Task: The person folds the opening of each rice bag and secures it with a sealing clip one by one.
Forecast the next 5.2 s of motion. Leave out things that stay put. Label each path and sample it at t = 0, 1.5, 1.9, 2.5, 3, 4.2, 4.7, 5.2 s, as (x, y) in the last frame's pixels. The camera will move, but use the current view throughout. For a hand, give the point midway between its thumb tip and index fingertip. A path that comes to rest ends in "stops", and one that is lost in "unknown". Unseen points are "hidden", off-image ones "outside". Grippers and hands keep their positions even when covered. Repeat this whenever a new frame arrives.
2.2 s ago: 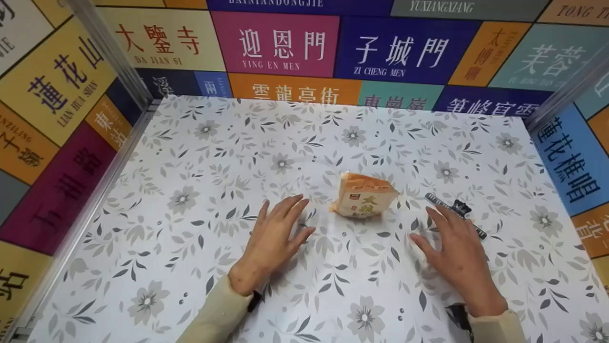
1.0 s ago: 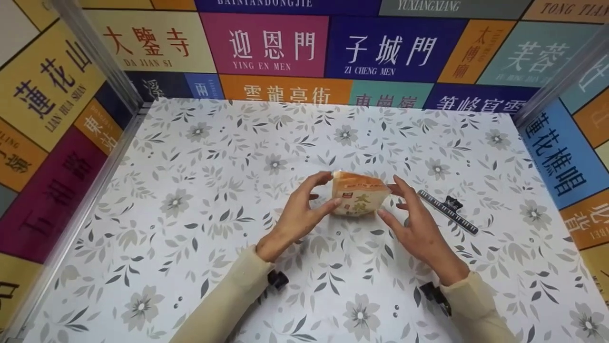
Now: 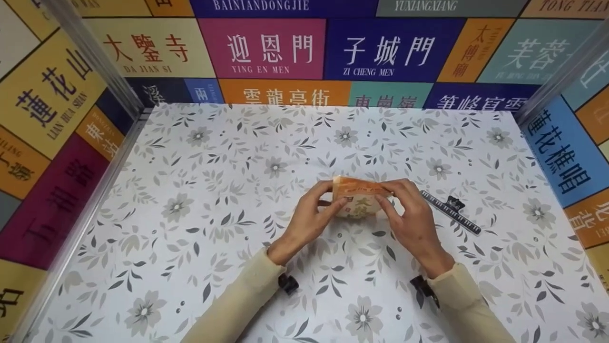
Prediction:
left hand: (352, 187) (359, 188) (365, 185) (364, 185) (365, 186) (372, 179) stops

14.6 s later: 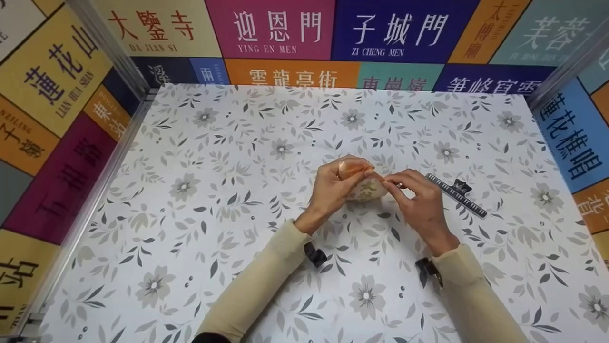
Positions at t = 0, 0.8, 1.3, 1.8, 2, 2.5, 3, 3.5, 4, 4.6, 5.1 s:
right hand: (389, 177) (393, 180) (395, 182) (396, 182) (397, 182) (396, 183) (391, 180) (391, 179) (414, 175) (448, 172) (460, 182)

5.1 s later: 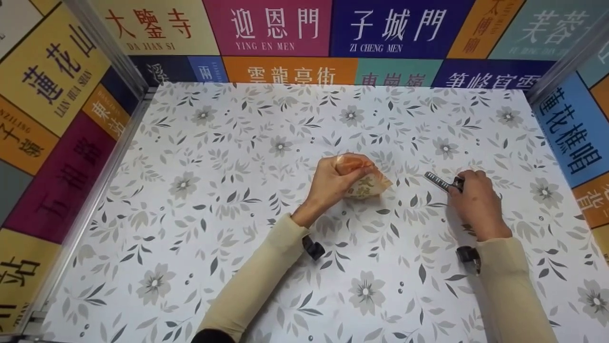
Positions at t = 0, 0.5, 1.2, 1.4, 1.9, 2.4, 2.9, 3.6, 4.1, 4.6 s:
black piano-key sealing clip: (453, 188) (450, 194) (438, 195) (433, 189) (426, 176) (415, 182) (408, 190) (400, 191) (396, 189) (391, 188)
right hand: (459, 177) (457, 178) (444, 179) (446, 176) (441, 168) (432, 177) (425, 185) (419, 185) (415, 182) (411, 179)

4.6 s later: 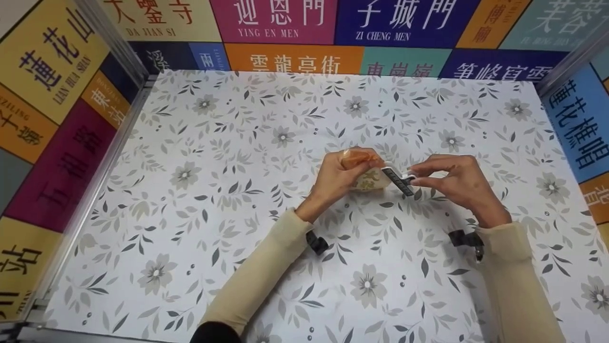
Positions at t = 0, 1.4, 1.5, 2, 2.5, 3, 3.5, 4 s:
left hand: (382, 157) (376, 152) (375, 153) (376, 151) (376, 153) (376, 151) (374, 153) (371, 151)

